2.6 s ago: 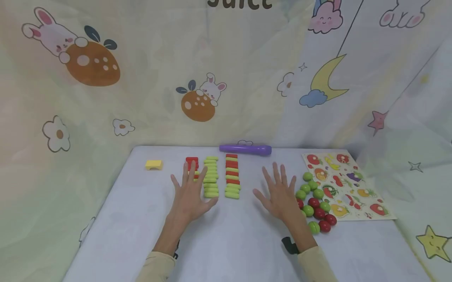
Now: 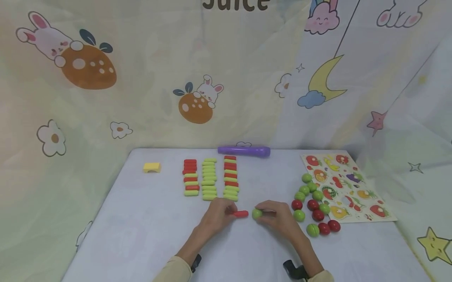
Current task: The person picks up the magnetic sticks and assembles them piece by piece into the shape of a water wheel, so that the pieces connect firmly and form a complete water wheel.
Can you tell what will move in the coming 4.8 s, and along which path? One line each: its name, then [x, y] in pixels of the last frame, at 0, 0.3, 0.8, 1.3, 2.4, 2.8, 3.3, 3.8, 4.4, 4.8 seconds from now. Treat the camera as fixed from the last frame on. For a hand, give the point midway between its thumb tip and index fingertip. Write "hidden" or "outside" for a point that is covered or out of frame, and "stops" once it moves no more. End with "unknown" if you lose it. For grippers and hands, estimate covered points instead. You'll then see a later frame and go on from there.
red magnetic stick: [241, 214] [245, 214] [246, 211] [250, 207] [255, 201] [253, 201] [260, 200] [265, 201] [265, 205] [268, 212]
green magnetic stick: [230, 197] [230, 197] [230, 197] [233, 201] [249, 211] [247, 212] [248, 206] [251, 201] [252, 200] [258, 201]
green magnetic stick: [230, 193] [230, 193] [230, 193] [230, 193] [230, 193] [232, 194] [234, 198] [243, 210] [244, 211] [245, 204]
left hand: [239, 216] [242, 216] [229, 199] [231, 203] [246, 209] [231, 194] [232, 199] [241, 211] [234, 193] [233, 195]
right hand: [258, 216] [257, 216] [259, 215] [261, 216] [262, 213] [262, 215] [261, 215] [258, 215] [268, 207] [270, 216]

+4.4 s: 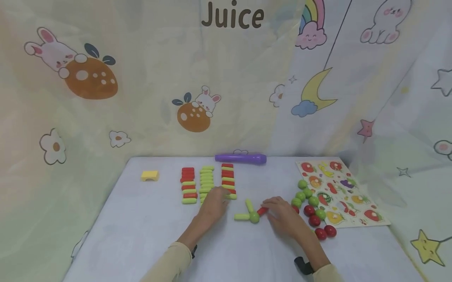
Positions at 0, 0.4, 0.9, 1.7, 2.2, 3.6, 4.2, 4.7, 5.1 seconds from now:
red magnetic stick: [262, 211] [266, 217] [265, 222] [262, 224] [257, 228] [244, 222] stops
green magnetic stick: [249, 206] [256, 206] [261, 209] [262, 212] [262, 218] [258, 226] [256, 226] stops
green magnetic stick: [242, 217] [243, 210] [247, 206] [250, 204] [255, 206] [264, 214] [264, 216] stops
green magnetic stick: [232, 197] [232, 198] [236, 210] [241, 211] [243, 208] [255, 203] stops
red magnetic stick: hidden hidden hidden [231, 192] [232, 195] [243, 205] stops
green magnetic stick: [229, 187] [229, 187] [229, 187] [229, 187] [229, 187] [232, 188] [232, 200] [241, 211] [240, 213]
left hand: [232, 200] [231, 201] [235, 210] [231, 197] [231, 198] [231, 192] [234, 201] [244, 213] [244, 213]
right hand: [266, 213] [268, 222] [267, 227] [266, 216] [265, 223] [269, 218] [268, 220] stops

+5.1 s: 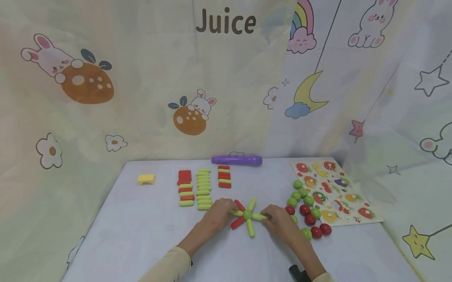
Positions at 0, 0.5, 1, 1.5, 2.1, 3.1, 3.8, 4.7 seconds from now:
red magnetic stick: [238, 223] [238, 225] [239, 227] [240, 226] hidden [240, 218] [240, 215] [241, 209]
green magnetic stick: [251, 228] [251, 230] [252, 229] [252, 228] [252, 228] [247, 229] [242, 227] [241, 221]
green magnetic stick: [259, 217] [259, 218] [259, 216] [259, 216] [261, 217] [260, 223] [257, 226] [253, 228]
green magnetic stick: [252, 204] [251, 206] [250, 205] [250, 205] [252, 206] [256, 208] [259, 212] [261, 217]
red magnetic stick: [239, 205] [239, 207] [238, 209] hidden hidden [243, 204] [248, 204] [253, 206]
green magnetic stick: [237, 213] [237, 215] [236, 217] hidden hidden hidden [240, 206] [245, 204]
green magnetic ball: hidden [295, 219] [290, 220] [281, 220] [273, 218] [272, 229] [267, 237] [258, 243]
red magnetic ball: [290, 210] [290, 210] [290, 210] [290, 210] [290, 210] [279, 207] [271, 207] [275, 218]
left hand: [241, 214] [240, 217] [239, 219] [248, 217] [251, 216] [244, 221] [242, 216] [244, 221]
right hand: [262, 221] [262, 222] [288, 223] [282, 223] [279, 217] [279, 211] [271, 210] [293, 205]

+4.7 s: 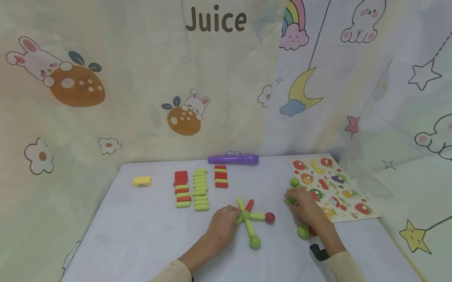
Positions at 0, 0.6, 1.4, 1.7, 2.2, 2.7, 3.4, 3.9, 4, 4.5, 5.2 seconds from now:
red magnetic stick: [238, 209] [238, 205] [242, 205] [247, 204] [255, 207] stops
green magnetic stick: [238, 221] [239, 218] [239, 214] [237, 212] [242, 206] [244, 206] [245, 206] stops
green magnetic stick: [250, 228] [242, 228] [242, 227] [244, 225] [239, 219] [239, 217] [239, 217] [239, 213] stops
green magnetic stick: [258, 216] [255, 224] [256, 225] [256, 227] [249, 229] [246, 229] [246, 228] [245, 225] stops
red magnetic stick: [249, 205] [255, 210] [258, 213] [261, 214] [261, 224] stops
green magnetic stick: [241, 204] [248, 204] [251, 206] [256, 206] [261, 214] stops
green magnetic ball: [255, 243] [239, 242] [237, 240] hidden hidden hidden hidden hidden hidden hidden hidden
red magnetic ball: [270, 218] [267, 232] [267, 235] [265, 239] [247, 243] [243, 242] [242, 242] [239, 238] stops
green magnetic ball: [290, 201] [267, 207] [268, 210] [272, 214] [272, 232] [271, 236] [270, 236] [267, 236] stops
green magnetic ball: [292, 193] [292, 193] [292, 193] [292, 193] [292, 193] [292, 194] [274, 216] stops
red magnetic ball: [297, 208] [297, 208] [297, 208] [297, 208] [297, 208] [297, 208] [297, 208] [297, 208] [297, 208] [291, 215] [263, 200]
left hand: [240, 221] [240, 217] [242, 218] [245, 232] [235, 221] [236, 218] [236, 217] [237, 214] stops
right hand: [289, 203] [267, 208] [264, 214] [267, 220] [288, 204] [292, 198] [273, 218] [295, 199] [296, 201] [291, 220] [268, 204]

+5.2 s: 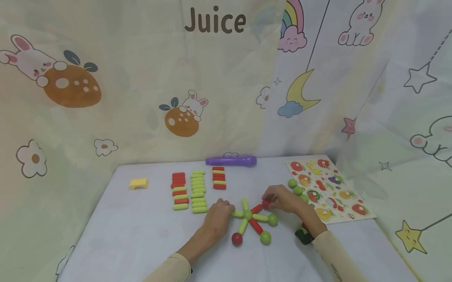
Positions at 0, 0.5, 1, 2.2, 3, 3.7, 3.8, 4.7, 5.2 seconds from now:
red magnetic stick: [257, 209] [257, 209] [257, 211] [257, 212] [258, 212] [259, 230] stops
green magnetic stick: [245, 204] [246, 204] [247, 206] [246, 207] [249, 204] [255, 212] [256, 212] [252, 216] [252, 216]
green magnetic stick: [243, 226] [243, 226] [242, 227] hidden hidden hidden hidden [231, 225] [232, 227]
red magnetic stick: [256, 226] [256, 226] [255, 228] [254, 230] [255, 231] [242, 241] stops
green magnetic stick: [261, 218] [260, 218] [261, 220] [259, 222] [260, 223] [253, 238] stops
green magnetic ball: [248, 215] [248, 215] [248, 216] [247, 217] hidden hidden hidden [243, 224] [243, 224]
red magnetic ball: [237, 239] [236, 239] [234, 239] hidden hidden [218, 226] stops
green magnetic ball: [266, 238] [265, 238] [263, 241] [261, 244] [261, 244] [239, 255] stops
green magnetic ball: [273, 220] [272, 221] [273, 223] [272, 226] [273, 228] [260, 251] stops
red magnetic ball: [266, 203] [268, 204] [268, 206] [268, 211] [272, 211] [273, 236] [274, 236] [271, 235] [267, 236]
green magnetic ball: hidden hidden hidden [279, 206] [261, 196] [261, 204] [261, 206] stops
left hand: [234, 214] [235, 214] [235, 214] [243, 227] [251, 220] [255, 218] [254, 217] [229, 227] [230, 230]
right hand: [267, 205] [262, 210] [263, 211] [278, 208] [261, 198] [262, 205] [262, 206] [272, 214] [265, 236]

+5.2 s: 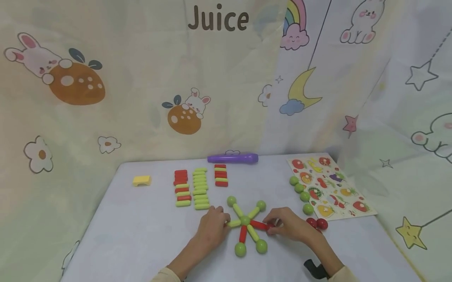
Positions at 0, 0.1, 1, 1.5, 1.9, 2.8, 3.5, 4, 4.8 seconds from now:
green magnetic stick: [238, 211] [238, 210] [238, 210] [241, 210] [249, 212] stops
green magnetic stick: [234, 223] [234, 224] [233, 224] [236, 224] [242, 224] [242, 224] [243, 221] stops
green magnetic stick: [253, 233] [253, 232] [253, 234] [256, 235] [262, 238] stops
red magnetic stick: [221, 184] [221, 184] [223, 185] [222, 185] [231, 200] [239, 210] stops
green magnetic ball: [245, 220] [245, 221] [244, 220] [247, 221] [253, 223] stops
green magnetic ball: [232, 201] [231, 201] [231, 201] [236, 202] [245, 202] stops
red magnetic ball: [221, 224] [221, 225] [221, 228] [223, 227] [229, 224] [229, 226] [231, 218] [231, 217] [232, 214]
green magnetic ball: [261, 246] [261, 246] [262, 247] [264, 249] [267, 253] stops
left hand: [232, 226] [232, 226] [221, 186] [223, 186] [231, 204] [239, 217] [235, 219] [241, 212] [234, 216]
right hand: [266, 232] [266, 232] [247, 224] [249, 226] [256, 227] stops

